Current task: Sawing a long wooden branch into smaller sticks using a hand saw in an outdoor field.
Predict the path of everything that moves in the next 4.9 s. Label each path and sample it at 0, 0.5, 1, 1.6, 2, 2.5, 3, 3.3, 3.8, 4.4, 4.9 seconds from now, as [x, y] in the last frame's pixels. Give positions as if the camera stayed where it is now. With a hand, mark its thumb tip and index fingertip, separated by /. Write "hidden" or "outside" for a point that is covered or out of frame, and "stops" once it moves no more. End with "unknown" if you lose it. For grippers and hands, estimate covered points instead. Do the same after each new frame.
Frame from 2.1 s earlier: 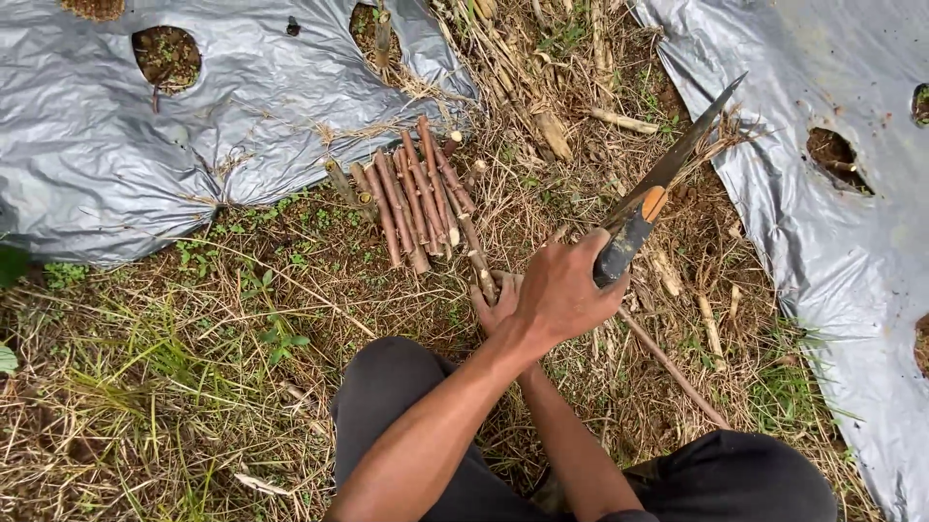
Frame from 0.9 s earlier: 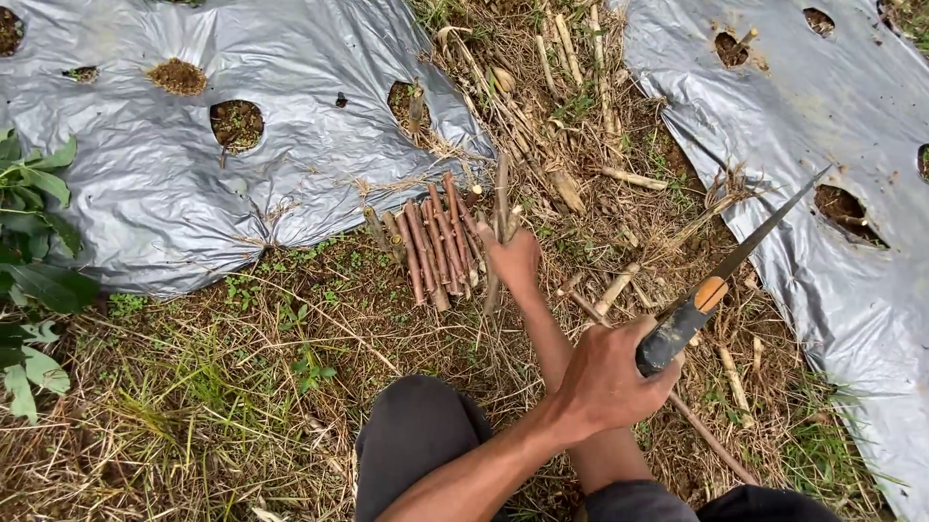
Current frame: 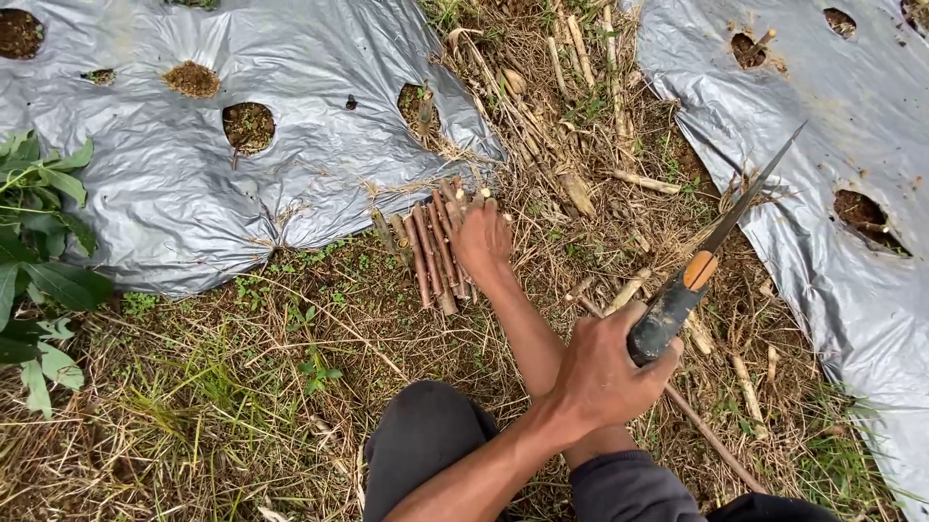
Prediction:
hand saw with orange and black handle: [711, 249] [685, 232] [700, 198] [656, 191] [633, 191] [665, 267] [623, 363] [603, 384] [615, 388] [625, 393] [601, 403]
long wooden branch: [682, 406] [682, 406] [682, 406] [808, 477] [776, 466] [907, 502] [876, 482] [845, 476] [832, 461] [836, 459] [810, 462]
small bunch of short cut sticks: [472, 210] [447, 222] [449, 233] [434, 230] stops
left hand: [667, 342]/[652, 353] [638, 325]/[629, 326] [645, 303]/[645, 294] [607, 265]/[606, 256] [586, 269]/[583, 257] [623, 357]/[601, 367] [588, 466]/[572, 456] [571, 487]/[564, 470] [584, 493]/[580, 485] [598, 503]/[590, 492] [585, 512]/[571, 501]
right hand: [456, 221]/[469, 216] [461, 243]/[471, 222] [476, 280]/[476, 272] [637, 332]/[644, 328] [636, 360]/[640, 358] [683, 339]/[671, 339] [627, 320]/[621, 303] [609, 333]/[609, 341] [620, 327]/[605, 322] [625, 331]/[615, 313] [605, 347]/[613, 353]

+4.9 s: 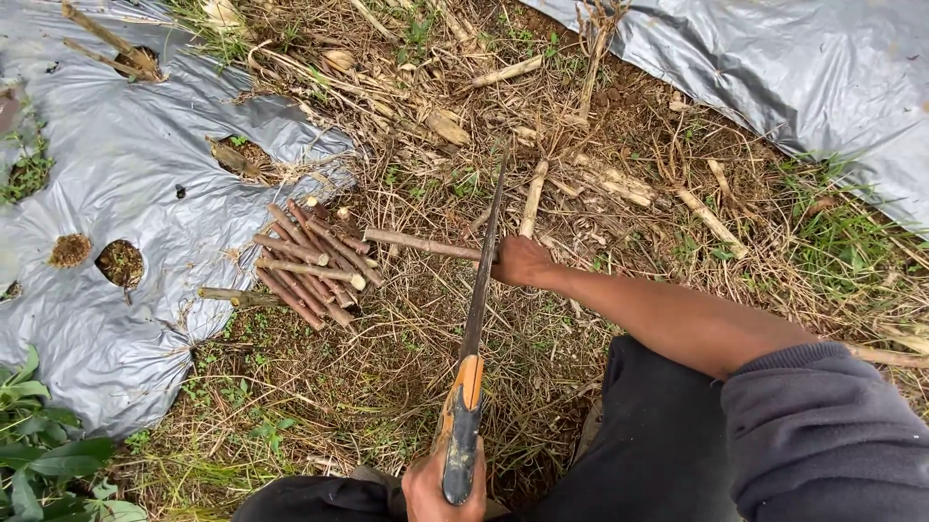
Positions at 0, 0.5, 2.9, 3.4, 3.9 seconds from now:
right hand: [502, 271]/[509, 273] [504, 276]/[503, 281] [501, 248]/[506, 253] [493, 266]/[502, 266] [501, 265]/[497, 271]

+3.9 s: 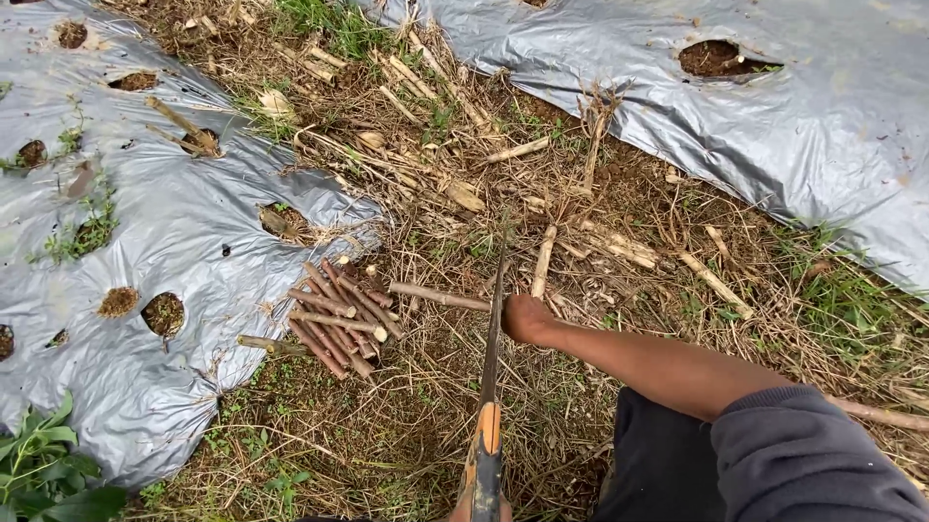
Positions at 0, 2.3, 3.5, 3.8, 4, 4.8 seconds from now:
hand saw with orange and black handle: hidden [492, 371] [509, 374] [498, 426] [503, 386] [502, 355]
long wooden branch: [668, 348] [663, 354] [677, 362] [675, 356] [673, 364] [681, 375]
right hand: [513, 323]/[509, 329] [515, 324]/[509, 303] [529, 324]/[536, 336] [539, 327]/[542, 331] [535, 338]/[535, 342] [523, 331]/[527, 334]

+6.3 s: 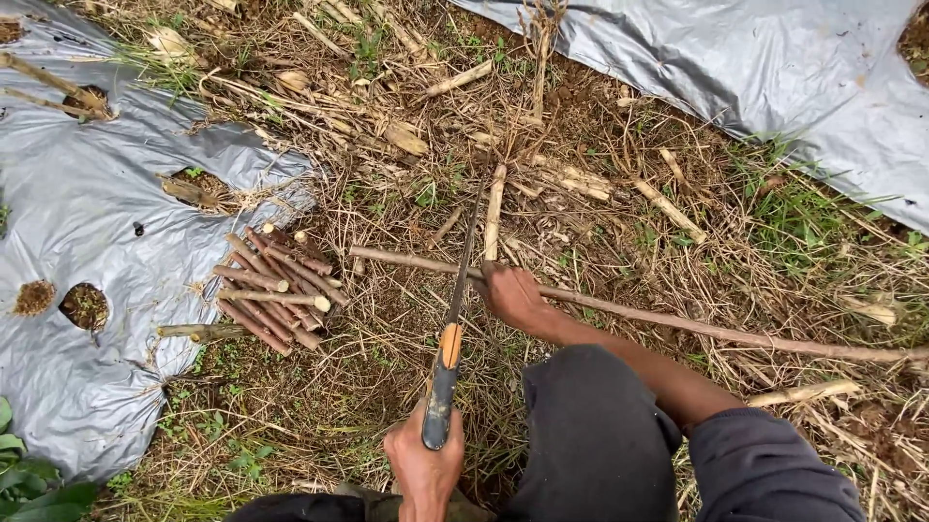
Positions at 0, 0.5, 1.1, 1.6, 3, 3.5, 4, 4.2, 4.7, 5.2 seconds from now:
hand saw with orange and black handle: [454, 313] [453, 360] [450, 340] [453, 379] [442, 380] [446, 366] [423, 351] [389, 353] [113, 332] outside
long wooden branch: [642, 315] [643, 301] [630, 309] [630, 288] [595, 288] [635, 297] [608, 295] [569, 290] [465, 333] [331, 388]
short wooden stick: hidden hidden hidden hidden hidden [416, 330] [416, 330] [416, 330] [393, 333] [271, 269]
left hand: [457, 409]/[451, 420] [453, 463]/[446, 445] [448, 443]/[445, 447] [450, 488]/[456, 487] [445, 471]/[445, 480] [450, 452]/[448, 449] [433, 433]/[430, 444] [401, 441]/[396, 462] [157, 434]/[154, 477] [84, 389]/[30, 444]
right hand: [473, 274]/[485, 278] [491, 274]/[499, 282] [482, 269]/[487, 272] [496, 266]/[502, 270] [486, 278]/[495, 292] [484, 292]/[495, 305] [488, 306]/[482, 296] [458, 307]/[448, 292] [440, 314]/[433, 306] [314, 272]/[313, 262]

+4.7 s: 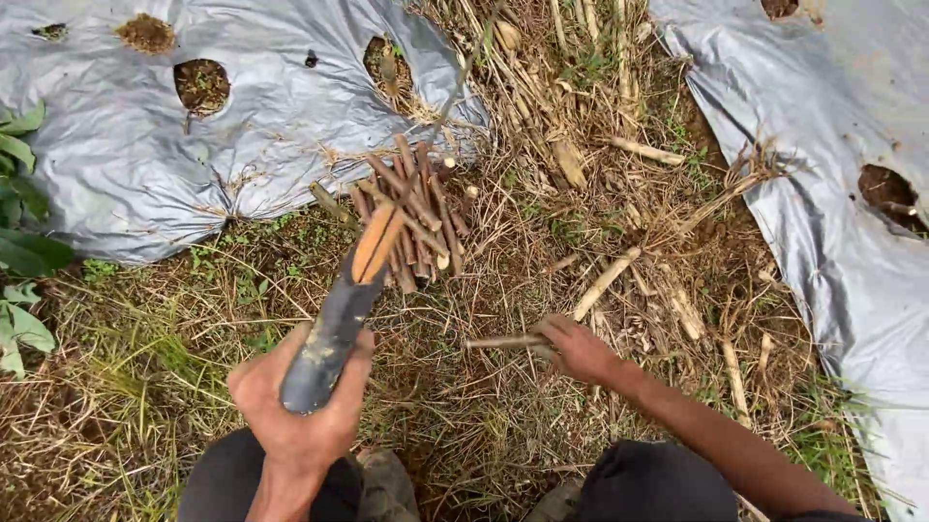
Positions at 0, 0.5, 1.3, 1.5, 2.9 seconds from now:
hand saw with orange and black handle: [392, 206] [174, 90] [134, 151] [226, 137] [505, 399]
long wooden branch: [693, 443] [598, 431] [598, 431] [598, 431] [751, 480]
short wooden stick: [505, 342] [441, 205] stops
left hand: [365, 337]/[341, 381] [284, 222]/[211, 246] [290, 255]/[286, 266] [344, 257]/[346, 266] [476, 493]/[456, 502]
right hand: [535, 347]/[528, 333] [461, 232]/[462, 221] [361, 251]/[382, 235] [411, 271]/[432, 239] [587, 360]/[589, 364]

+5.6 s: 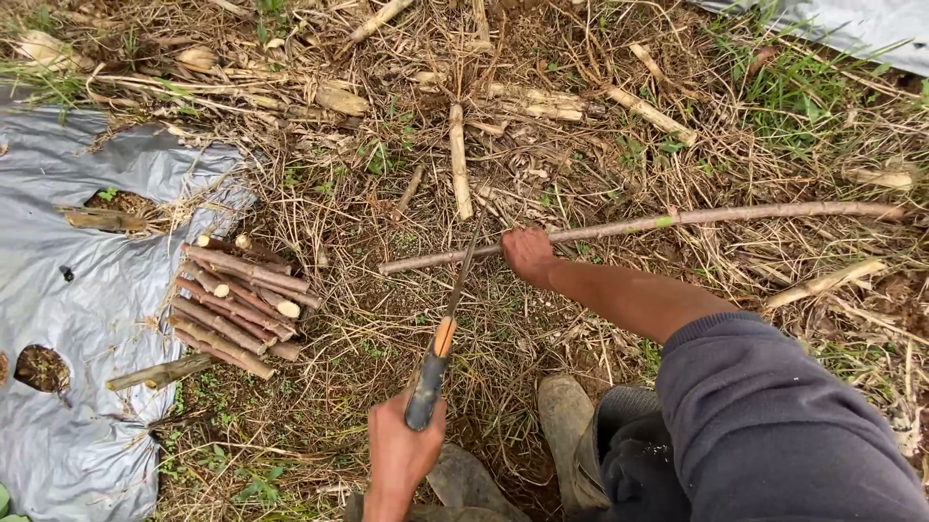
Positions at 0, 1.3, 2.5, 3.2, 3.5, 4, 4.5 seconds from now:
hand saw with orange and black handle: [449, 316] [455, 297] [430, 367] [439, 351] [433, 378] [444, 341] [451, 343]
left hand: [436, 415]/[431, 433] [443, 376]/[438, 390] [418, 451]/[409, 479] [429, 442]/[416, 471] [413, 462]/[418, 478] [436, 439]/[425, 465] [441, 429]/[433, 453]
right hand: [508, 247]/[509, 254] [522, 246]/[510, 245] [507, 255]/[522, 267] [505, 251]/[517, 266] [506, 255]/[518, 270] [505, 252]/[515, 265] [505, 255]/[513, 261]

